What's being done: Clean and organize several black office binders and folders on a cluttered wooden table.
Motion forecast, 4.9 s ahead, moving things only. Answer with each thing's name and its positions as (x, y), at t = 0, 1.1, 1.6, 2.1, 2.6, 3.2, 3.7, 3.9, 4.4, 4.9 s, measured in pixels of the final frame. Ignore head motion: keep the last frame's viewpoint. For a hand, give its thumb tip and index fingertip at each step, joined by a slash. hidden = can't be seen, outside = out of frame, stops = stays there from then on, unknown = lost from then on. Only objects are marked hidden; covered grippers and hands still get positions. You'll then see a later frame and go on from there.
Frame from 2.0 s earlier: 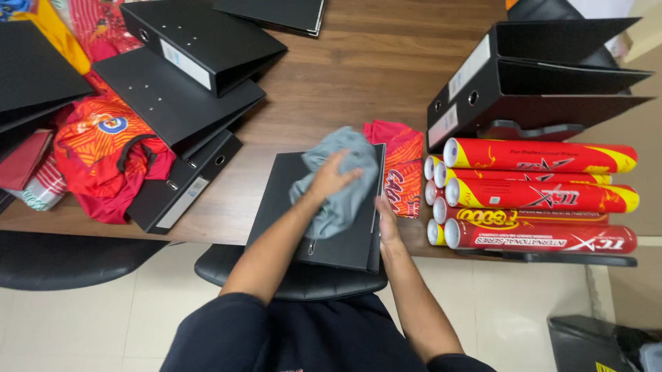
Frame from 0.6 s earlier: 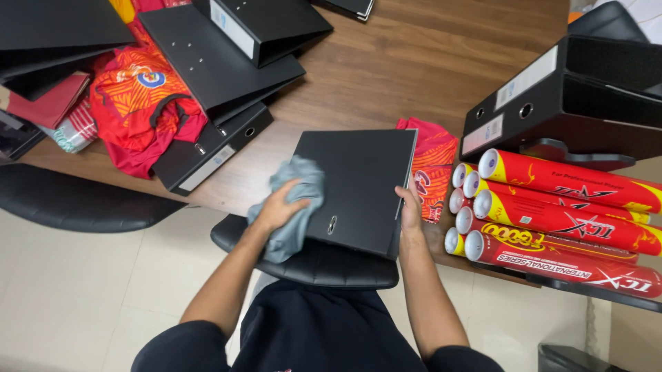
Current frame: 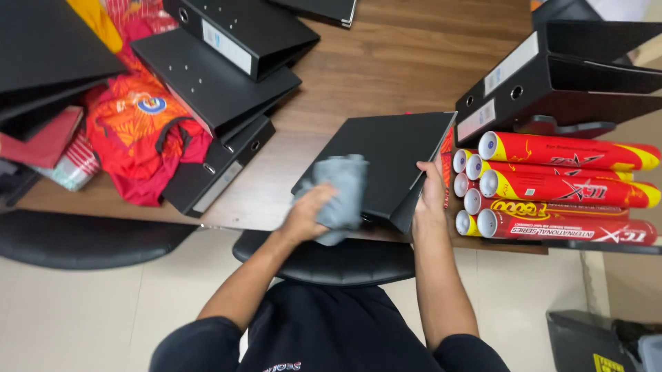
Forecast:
black lever arch binder with metal slots: (381, 167) (339, 169) (320, 144) (356, 210) (356, 214) (471, 333) outside outside outside outside
grey cleaning cloth: (336, 196) (257, 188) stops
left hand: (332, 223)/(336, 191) (260, 171)/(283, 168) (275, 201)/(261, 154) (314, 247)/(298, 200) (288, 241)/(294, 185) (404, 304)/(422, 256) outside/(561, 347) outside outside outside
right hand: (418, 166)/(426, 138) (388, 214)/(410, 190) (400, 211)/(421, 205) (436, 222)/(446, 207) (450, 239)/(443, 229) outside outside outside outside outside

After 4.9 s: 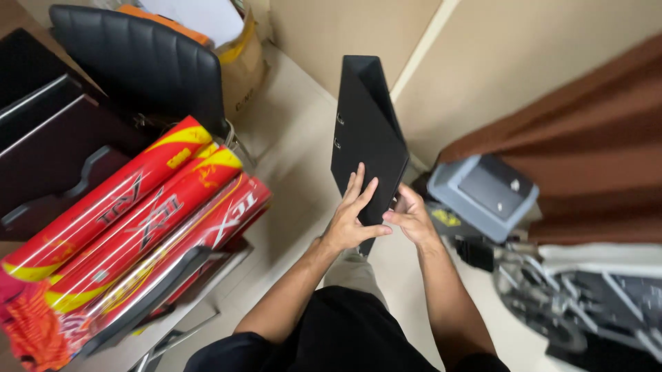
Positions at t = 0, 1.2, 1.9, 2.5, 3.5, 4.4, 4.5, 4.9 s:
black lever arch binder with metal slots: (367, 139) outside outside outside outside outside outside outside
black lever arch binder with white label: (31, 77) (31, 77) (31, 77) (31, 77) (31, 77) outside outside outside
left hand: (388, 233)/(376, 179) outside outside/(25, 1) (92, 18)/(27, 7) outside (48, 10)/outside (46, 10)/outside (44, 15)/(7, 1)
right hand: (384, 217)/(384, 178) outside (86, 5)/outside (82, 22)/(60, 28) (81, 0)/outside (80, 35)/(64, 41) (82, 41)/(68, 49) (85, 48)/(69, 55)

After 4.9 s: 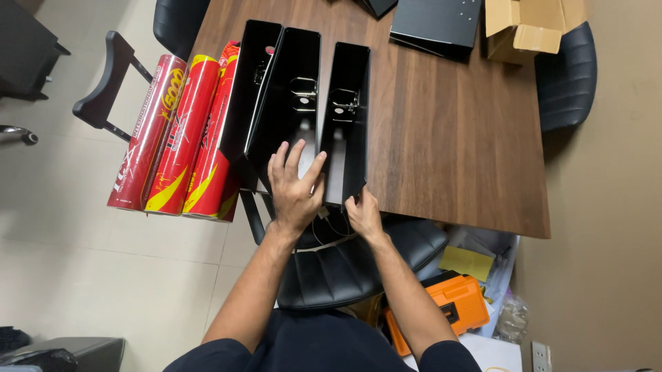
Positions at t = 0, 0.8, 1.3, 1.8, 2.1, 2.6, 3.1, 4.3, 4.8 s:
black lever arch binder with metal slots: (346, 122) (332, 107) (332, 109) (353, 96) stops
black lever arch binder with white label: (288, 103) (279, 98) (272, 98) (286, 85) stops
black lever arch binder with pinkish label: (249, 93) (239, 90) (239, 91) (264, 84) stops
left hand: (319, 174)/(323, 155) (238, 146)/(214, 116) (222, 150)/(203, 121) (209, 157)/(188, 129) (189, 168)/(176, 156) (81, 179)/(93, 180) outside outside outside
right hand: (351, 195)/(353, 181) (327, 178)/(331, 170) (319, 176)/(325, 177) (320, 194)/(346, 172) (315, 230)/(311, 226) (131, 230)/(126, 232) (24, 170)/(17, 173) outside outside

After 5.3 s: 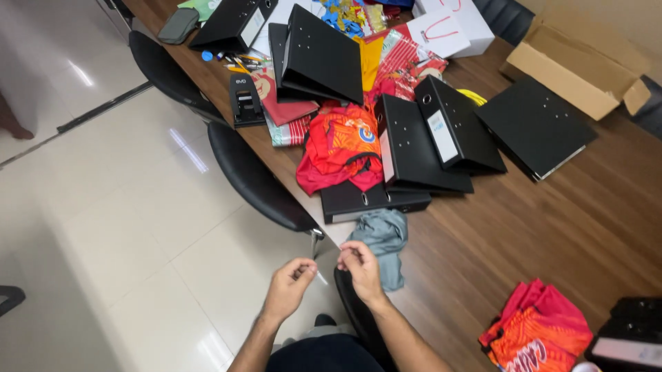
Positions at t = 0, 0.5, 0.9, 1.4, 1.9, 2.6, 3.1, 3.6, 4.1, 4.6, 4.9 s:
black lever arch binder with white label: (323, 57) (323, 57) (323, 57) (333, 54) (313, 68) (284, 69) (383, 167) (408, 278) (497, 307) (552, 314) (530, 291)
left hand: (312, 267)/(314, 265) (322, 177)/(323, 178) (295, 122)/(298, 126) (283, 110)/(287, 113) (284, 92)/(278, 89) (267, 131)/(229, 102) (303, 204)/(301, 155) (310, 246)/(341, 205) (397, 245)/(404, 221) (408, 255)/(410, 239) (383, 242)/(379, 209)
right hand: (346, 253)/(341, 248) (346, 198)/(343, 193) (322, 119)/(316, 117) (322, 81)/(313, 92) (304, 96)/(301, 104) (297, 168)/(302, 165) (444, 218)/(462, 210) (467, 367)/(481, 328) outside/(555, 357) outside/(598, 366) (562, 346)/(556, 326)

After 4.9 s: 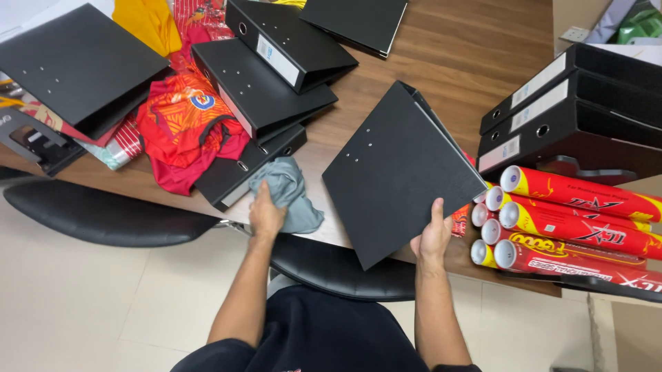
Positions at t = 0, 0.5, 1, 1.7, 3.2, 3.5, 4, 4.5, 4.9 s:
grey cleaning cloth: (287, 194) (296, 187) (362, 207) (392, 193) (353, 204) (380, 142) (335, 185) (380, 185) (319, 194)
black lever arch binder with white label: (401, 174) (374, 168) (365, 172) (410, 163) (410, 163) (362, 184) (366, 180) (360, 164) (378, 163)
left hand: (284, 206)/(262, 180) (291, 185)/(293, 152) (372, 248)/(390, 200) (421, 227)/(423, 183) (380, 205)/(360, 173) (413, 160)/(403, 112) (354, 205)/(355, 167) (397, 212)/(403, 163) (339, 215)/(333, 176)
right hand: (439, 200)/(432, 187) (414, 204)/(417, 185) (431, 220)/(424, 202) (464, 204)/(460, 176) (473, 197)/(461, 174) (430, 191)/(427, 167) (450, 208)/(446, 191) (442, 199)/(438, 182) (458, 189)/(447, 177)

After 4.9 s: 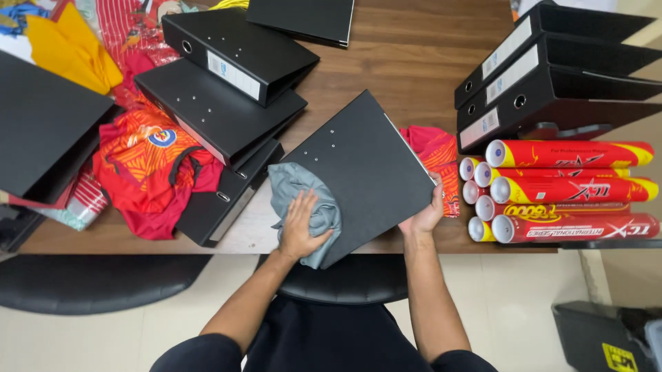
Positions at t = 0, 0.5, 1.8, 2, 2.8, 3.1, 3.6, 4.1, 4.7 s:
grey cleaning cloth: (305, 212) (411, 180) (345, 209) (413, 188) (377, 216) (327, 158) (282, 176) (276, 174) (283, 191)
black lever arch binder with white label: (360, 176) (377, 175) (398, 163) (399, 156) (381, 164) (357, 196) (355, 185) (359, 166) (342, 169)
left hand: (331, 232)/(316, 195) (451, 194)/(430, 153) (360, 192)/(327, 185) (445, 211)/(419, 176) (407, 225)/(374, 194) (359, 161)/(326, 129) (269, 155)/(272, 147) (259, 156)/(275, 148) (276, 183)/(270, 163)
right hand: (443, 183)/(430, 173) (464, 176)/(451, 162) (473, 181)/(455, 164) (474, 188)/(451, 156) (447, 197)/(424, 166) (431, 205)/(404, 177) (443, 197)/(433, 190) (434, 148)/(435, 138) (325, 147)/(337, 147)

